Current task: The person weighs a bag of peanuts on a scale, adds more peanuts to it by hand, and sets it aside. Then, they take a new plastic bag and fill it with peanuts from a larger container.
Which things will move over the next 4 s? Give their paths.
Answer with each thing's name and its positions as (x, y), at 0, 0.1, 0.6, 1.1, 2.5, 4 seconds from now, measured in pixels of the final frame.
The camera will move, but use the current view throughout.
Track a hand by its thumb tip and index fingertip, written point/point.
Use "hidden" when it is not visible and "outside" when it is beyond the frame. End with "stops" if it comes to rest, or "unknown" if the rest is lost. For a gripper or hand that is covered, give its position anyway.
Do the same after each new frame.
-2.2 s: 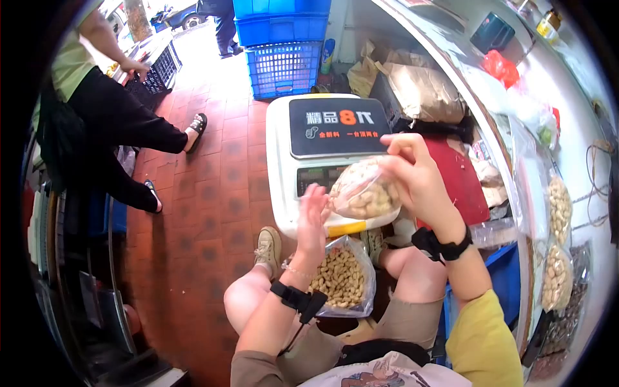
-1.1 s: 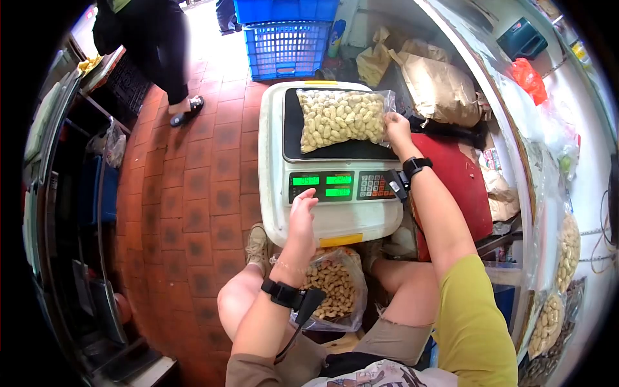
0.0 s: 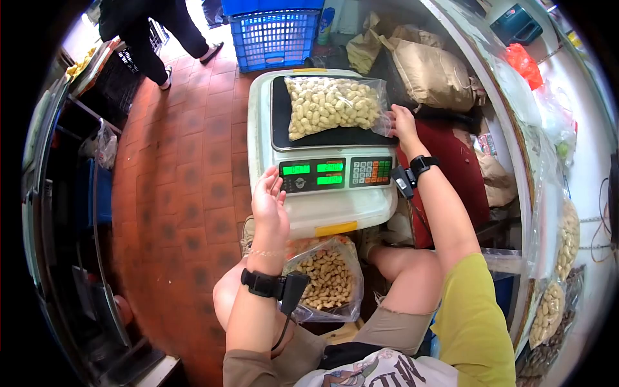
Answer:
small clear zip bag of peanuts: (335, 106) (335, 106) (339, 105) (376, 205) (327, 266) (326, 265)
left hand: (269, 172)/(273, 162) (268, 172)/(271, 162) (258, 168)/(266, 158) (228, 168)/(257, 166) (316, 242)/(314, 238) (313, 239)/(312, 235)
right hand: (391, 102)/(389, 104) (393, 101)/(390, 103) (387, 99)/(386, 102) (415, 192)/(416, 190) (297, 289)/(297, 285) (318, 299)/(315, 296)

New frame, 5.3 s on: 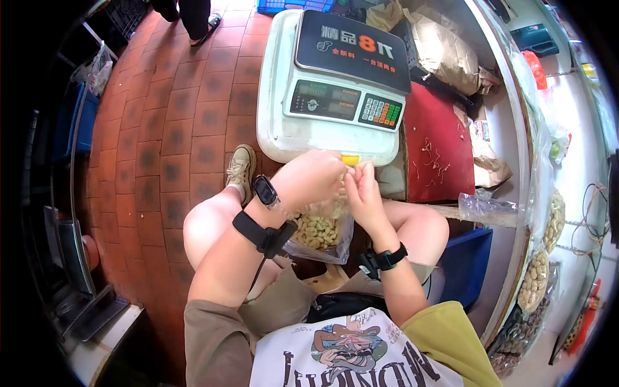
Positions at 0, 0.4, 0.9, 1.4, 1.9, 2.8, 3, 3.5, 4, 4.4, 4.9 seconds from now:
small clear zip bag of peanuts: (329, 201) (328, 200) (328, 198) (327, 203) (336, 199) (328, 182) (327, 182) (333, 175) (334, 180) (335, 175) (337, 175)
left hand: (333, 178)/(338, 174) (330, 175)/(333, 173) (334, 174)/(332, 172) (337, 178)/(331, 175) (333, 179)/(337, 170) (303, 158)/(323, 142) (305, 156)/(321, 137) (302, 171)/(325, 147) (312, 180)/(313, 170) (311, 167)/(313, 163) (312, 167)/(315, 161)
right hand: (346, 172)/(354, 172) (344, 171)/(350, 176) (347, 174)/(352, 173) (347, 182)/(353, 182) (381, 168)/(378, 167) (304, 234)/(311, 209) (300, 239)/(305, 206) (310, 237)/(312, 209) (289, 235)/(311, 206) (291, 231)/(304, 212) (303, 224)/(304, 224)

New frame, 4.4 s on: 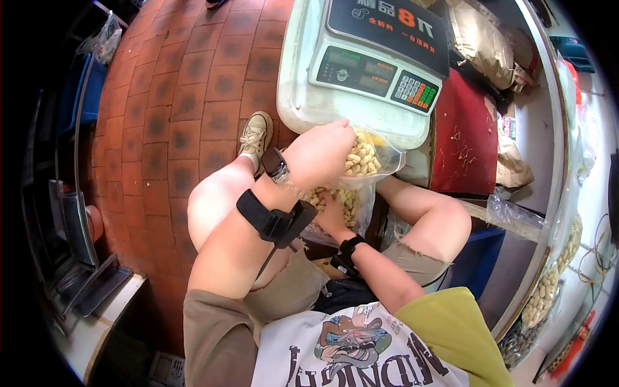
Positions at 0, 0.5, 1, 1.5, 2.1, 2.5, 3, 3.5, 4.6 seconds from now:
small clear zip bag of peanuts: (365, 158) (367, 157) (375, 164) (370, 185) (377, 176) (365, 170) (364, 169) (361, 164) (363, 179)
handful of peanuts: hidden (329, 216) (397, 207) (392, 171) hidden hidden hidden hidden hidden
left hand: (339, 147)/(341, 142) (339, 146)/(342, 139) (358, 173)/(362, 137) (376, 192)/(384, 150) (361, 183)/(382, 155) (353, 168)/(352, 163) (347, 165)/(346, 163) (330, 153)/(325, 149) (329, 164)/(328, 166)
right hand: (305, 209)/(321, 190) (320, 204)/(321, 204) (401, 201)/(400, 195) (380, 163)/(378, 157) (384, 195)/(406, 154) (381, 179)/(386, 160) (395, 178)/(402, 164) (401, 169)/(403, 160) (404, 176)/(412, 169)

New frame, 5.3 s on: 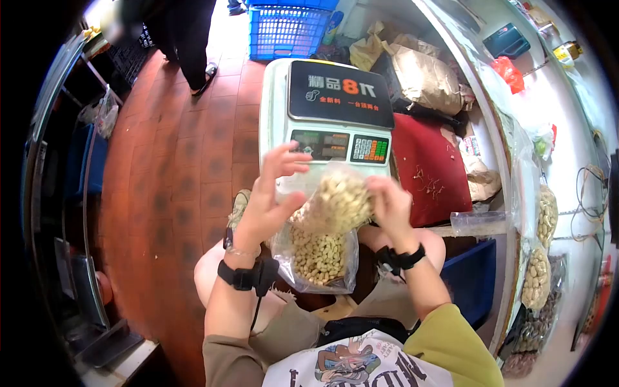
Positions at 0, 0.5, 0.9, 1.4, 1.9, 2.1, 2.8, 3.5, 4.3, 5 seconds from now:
small clear zip bag of peanuts: (340, 198) (357, 94) (343, 95) (342, 91) (343, 91) (343, 91) (343, 91) (343, 91) (344, 91) (341, 84)
left hand: (309, 189)/(296, 141) (314, 138)/(320, 140) (332, 158)/(334, 154) (354, 200)/(353, 196) (346, 196)/(350, 189) (343, 195)/(348, 190) (343, 194)/(343, 188) (344, 195)/(342, 186) (341, 195)/(340, 188) (316, 190)/(311, 186)
right hand: (372, 184)/(371, 183) (408, 80)/(403, 85) (385, 95)/(381, 99) (383, 92)/(378, 97) (385, 90)/(379, 96) (386, 91)/(379, 96) (388, 90)/(382, 96) (402, 89)/(399, 96) (382, 110)/(384, 109) (390, 83)/(390, 79)

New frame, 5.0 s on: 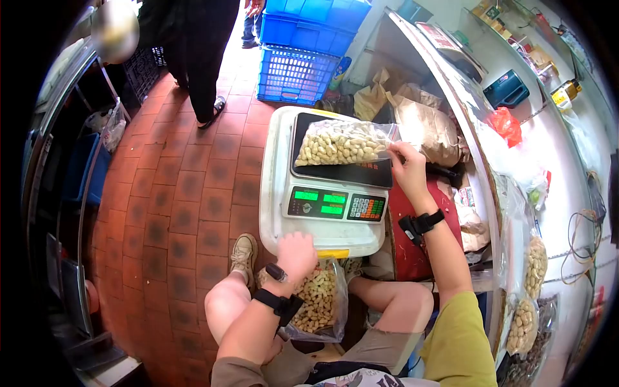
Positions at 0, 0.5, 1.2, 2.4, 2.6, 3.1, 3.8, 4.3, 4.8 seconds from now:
small clear zip bag of peanuts: (344, 143) (370, 259) (320, 319) (312, 302) (313, 302) (320, 309) (325, 302) stops
left hand: (312, 248)/(307, 243) (309, 265)/(307, 253) (301, 335)/(308, 325) (303, 318)/(304, 309) (308, 324)/(308, 316) (306, 323)/(305, 320) (317, 316)/(316, 314) (326, 313)/(325, 311) (325, 310)/(323, 308)
right hand: (391, 149)/(391, 145) (424, 261)/(420, 253) (367, 336)/(363, 334) (357, 309)/(360, 307) (359, 309)/(361, 307) (367, 318)/(370, 315) (366, 307)/(370, 305) stops

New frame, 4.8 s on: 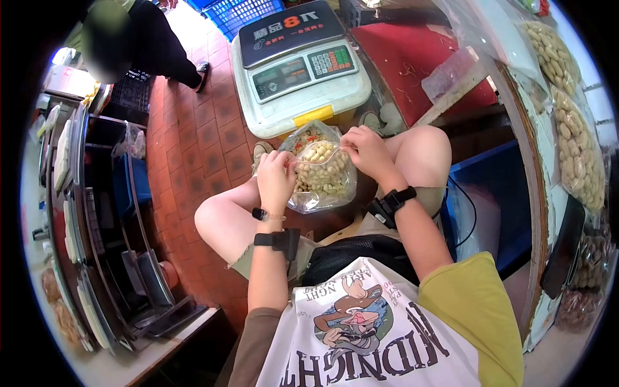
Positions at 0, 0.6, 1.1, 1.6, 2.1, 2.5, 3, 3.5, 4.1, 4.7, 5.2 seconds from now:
small clear zip bag of peanuts: (319, 161) (320, 161) (322, 160) (323, 160) (326, 162) (328, 164) (320, 165) (309, 175) (316, 168) (321, 169) (304, 162)
left hand: (293, 160)/(290, 158) (300, 157)/(297, 156) (307, 156)/(304, 155) (313, 156)/(310, 154) (318, 154)/(316, 153) (321, 155)/(318, 155) (304, 162)/(298, 161) (296, 167)/(293, 168) (291, 162)/(289, 164) (294, 165)/(289, 167) (271, 165)/(271, 166)
right hand: (343, 146)/(345, 144) (341, 146)/(343, 143) (339, 148)/(340, 144) (336, 150)/(337, 146) (335, 150)/(335, 148) (331, 154)/(332, 151) (330, 154)/(332, 152) (305, 164)/(304, 161) (333, 151)/(332, 148) (360, 140)/(361, 141) (350, 155)/(350, 126)

